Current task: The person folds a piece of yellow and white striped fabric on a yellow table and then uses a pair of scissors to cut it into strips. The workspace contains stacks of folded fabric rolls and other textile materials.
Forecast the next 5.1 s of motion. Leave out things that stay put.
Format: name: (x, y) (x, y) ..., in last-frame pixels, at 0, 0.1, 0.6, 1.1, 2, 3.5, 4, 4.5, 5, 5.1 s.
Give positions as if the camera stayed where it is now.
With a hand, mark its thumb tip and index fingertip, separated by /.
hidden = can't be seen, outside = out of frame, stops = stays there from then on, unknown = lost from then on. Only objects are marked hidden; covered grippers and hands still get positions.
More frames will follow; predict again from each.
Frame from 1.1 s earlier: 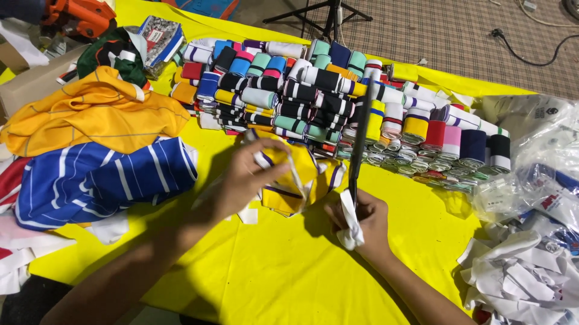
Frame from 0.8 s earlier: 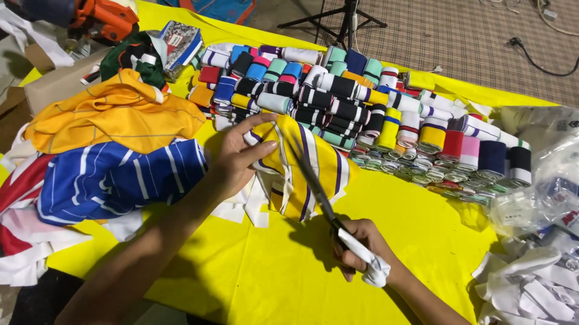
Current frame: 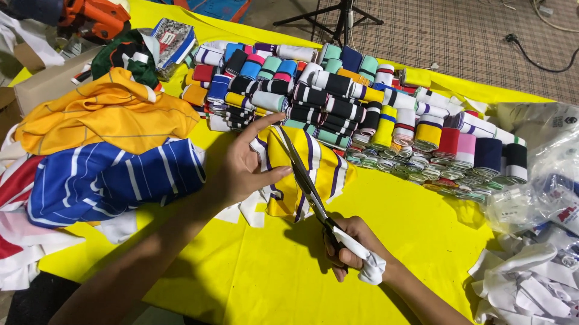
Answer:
left hand: (288, 173)/(286, 119) (288, 175)/(284, 119) (291, 174)/(279, 117) (293, 174)/(281, 116) (293, 174)/(280, 116) (294, 182)/(280, 112) (283, 162)/(276, 113) (285, 171)/(277, 115) (289, 173)/(279, 117) (289, 173)/(279, 116)
right hand: (341, 256)/(332, 255) (341, 258)/(333, 255) (333, 255)/(331, 252) (324, 251)/(330, 250) (314, 247)/(331, 253) (319, 241)/(332, 252) (322, 242)/(339, 256) (320, 250)/(335, 255) stops

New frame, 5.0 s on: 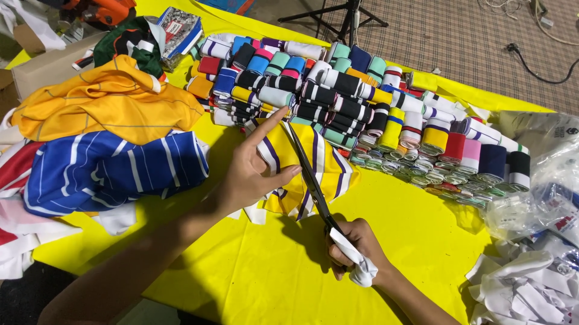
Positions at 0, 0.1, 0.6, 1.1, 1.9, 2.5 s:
left hand: (297, 169)/(288, 112) (297, 169)/(288, 111) (298, 171)/(288, 111) (299, 173)/(289, 111) (301, 175)/(290, 109) (287, 148)/(282, 110)

